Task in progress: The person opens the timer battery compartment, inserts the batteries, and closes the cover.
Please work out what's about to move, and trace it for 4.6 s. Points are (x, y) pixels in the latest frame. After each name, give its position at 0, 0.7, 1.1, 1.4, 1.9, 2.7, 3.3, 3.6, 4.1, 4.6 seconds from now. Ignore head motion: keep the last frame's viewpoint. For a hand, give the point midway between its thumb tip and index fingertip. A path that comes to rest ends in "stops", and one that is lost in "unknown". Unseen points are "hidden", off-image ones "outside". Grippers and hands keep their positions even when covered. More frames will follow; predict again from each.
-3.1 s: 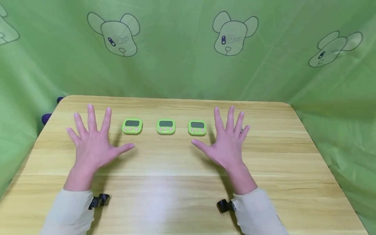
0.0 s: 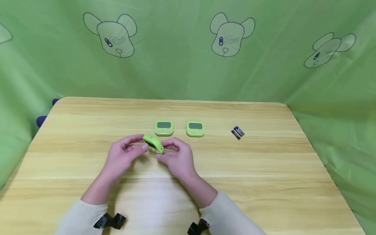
green digital timer: (153, 144) (167, 150) stops
green battery cover: hidden (175, 149) (178, 151) (177, 151) (178, 152) (194, 152) (201, 152) stops
left hand: (156, 142) (171, 148) (177, 147) stops
right hand: (168, 150) (184, 149) (186, 149) (185, 149) (185, 149) (202, 150) (209, 151) (212, 149) (240, 139) (245, 137)

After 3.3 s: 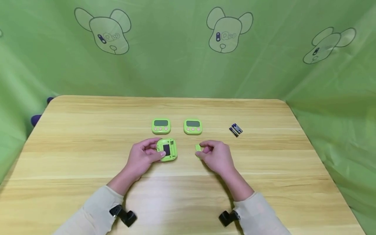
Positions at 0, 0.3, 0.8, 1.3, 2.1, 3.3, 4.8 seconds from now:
black AAA battery: (233, 132) (233, 132) (233, 132) (233, 132) (233, 130) (212, 140) (173, 149)
right hand: (207, 149) (210, 148) (238, 137) (243, 135) (244, 131) (222, 138) (184, 149)

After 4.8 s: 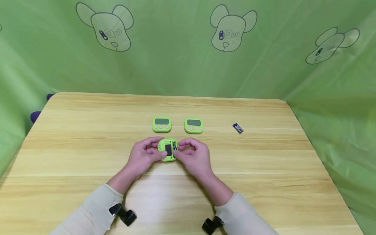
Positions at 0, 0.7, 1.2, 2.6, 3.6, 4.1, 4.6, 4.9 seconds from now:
green battery cover: hidden hidden hidden (200, 150) (194, 153) (182, 152) (178, 151) (176, 150)
right hand: (185, 148) (185, 149) (184, 149) (209, 146) (204, 154) (192, 152) (188, 150) (187, 150)

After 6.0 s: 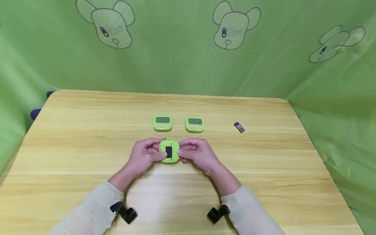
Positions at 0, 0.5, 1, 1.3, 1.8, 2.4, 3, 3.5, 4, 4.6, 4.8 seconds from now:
green digital timer: (169, 151) (169, 147) (170, 142) (163, 142) (140, 138) (132, 125) stops
left hand: (175, 147) (175, 143) (174, 144) (170, 144) (147, 137) (138, 126) (138, 123) (135, 123) (138, 132) (162, 129) (166, 124)
right hand: (187, 148) (183, 148) (185, 143) (180, 142) (158, 141) (149, 128) (147, 128) (149, 132) (165, 142) (180, 133) (180, 129)

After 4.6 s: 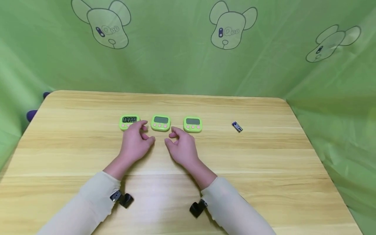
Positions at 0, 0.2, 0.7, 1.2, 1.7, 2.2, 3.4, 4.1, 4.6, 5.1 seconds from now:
green digital timer: (161, 123) (161, 123) (161, 122) (161, 124) (162, 135) (172, 141) (172, 147) stops
green battery cover: hidden hidden hidden hidden hidden hidden (178, 146) (177, 145) (185, 147) (198, 145)
left hand: (160, 129) (164, 125) (165, 120) (166, 123) (167, 134) (176, 140) (179, 142) (178, 143) stops
right hand: (178, 133) (178, 130) (175, 127) (177, 127) (178, 139) (186, 145) (186, 143) (185, 143) (194, 144) (207, 143)

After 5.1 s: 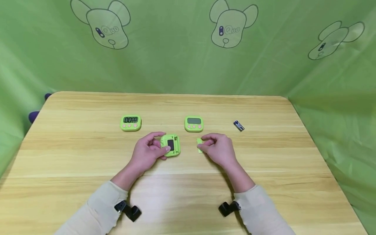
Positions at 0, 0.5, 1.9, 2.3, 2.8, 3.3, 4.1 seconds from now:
black AAA battery: (237, 126) (237, 126) (233, 130) (228, 131) (223, 136) (216, 137) (188, 146)
right hand: (209, 142) (227, 134) (244, 131) (238, 132) (233, 135) (225, 136) (197, 143)

